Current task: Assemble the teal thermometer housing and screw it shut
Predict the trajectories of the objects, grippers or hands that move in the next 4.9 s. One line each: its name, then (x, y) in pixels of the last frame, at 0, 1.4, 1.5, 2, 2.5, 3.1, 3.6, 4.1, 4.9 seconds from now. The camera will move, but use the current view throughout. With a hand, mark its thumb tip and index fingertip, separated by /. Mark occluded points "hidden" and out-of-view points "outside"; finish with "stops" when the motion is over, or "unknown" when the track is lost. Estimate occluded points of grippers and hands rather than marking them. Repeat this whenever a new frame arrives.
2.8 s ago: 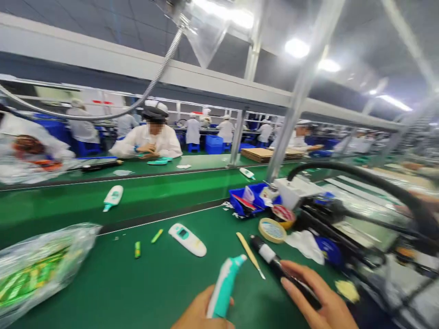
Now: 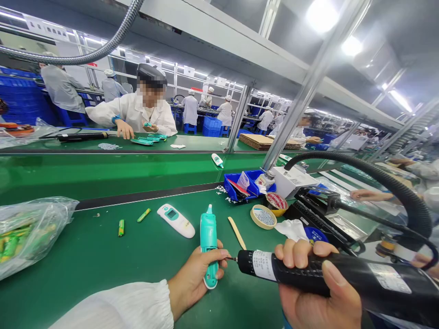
teal and white thermometer housing: (209, 247) (216, 253) (216, 253) (215, 253) (215, 252) (216, 252) (215, 251) (217, 245) (207, 242)
black electric screwdriver: (329, 277) (306, 272) (307, 272) (304, 269) (302, 265) (305, 268) (353, 233) (300, 203) (331, 257)
left hand: (229, 250)/(223, 245) (215, 228)/(228, 251) (216, 230)/(229, 254) (217, 230)/(227, 256) (218, 230)/(226, 256) (222, 231)/(227, 258) (238, 255)/(229, 252) (237, 251)/(229, 254) (225, 240)/(221, 238)
right hand: (329, 261)/(320, 256) (292, 259)/(288, 253) (290, 258)/(287, 252) (288, 259)/(282, 241) (285, 255)/(280, 247) (288, 252)/(284, 250) (334, 214)/(350, 213) (289, 191)/(295, 192) (339, 241)/(330, 237)

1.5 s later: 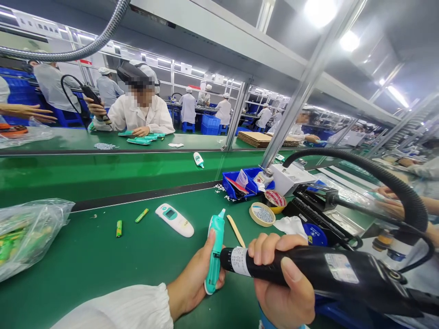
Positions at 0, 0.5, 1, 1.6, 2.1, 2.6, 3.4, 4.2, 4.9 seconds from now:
teal and white thermometer housing: (215, 251) (215, 252) (214, 251) (215, 251) (214, 250) (216, 243) (206, 241) (205, 240) (208, 242)
black electric screwdriver: (305, 271) (303, 267) (301, 264) (304, 266) (352, 229) (299, 200) (329, 254) (323, 268) (323, 270)
left hand: (215, 229)/(228, 253) (216, 229)/(226, 255) (217, 228)/(225, 255) (221, 230)/(226, 256) (237, 253)/(228, 251) (236, 250)/(228, 252) (224, 239)/(220, 237) (223, 242)/(218, 235) (224, 237)/(223, 239)
right hand: (289, 256)/(286, 250) (287, 257)/(280, 239) (284, 253)/(279, 246) (286, 250)/(282, 248) (332, 211)/(349, 209) (287, 188)/(294, 189) (337, 238)/(328, 234) (324, 252)/(315, 247) (320, 254)/(315, 249)

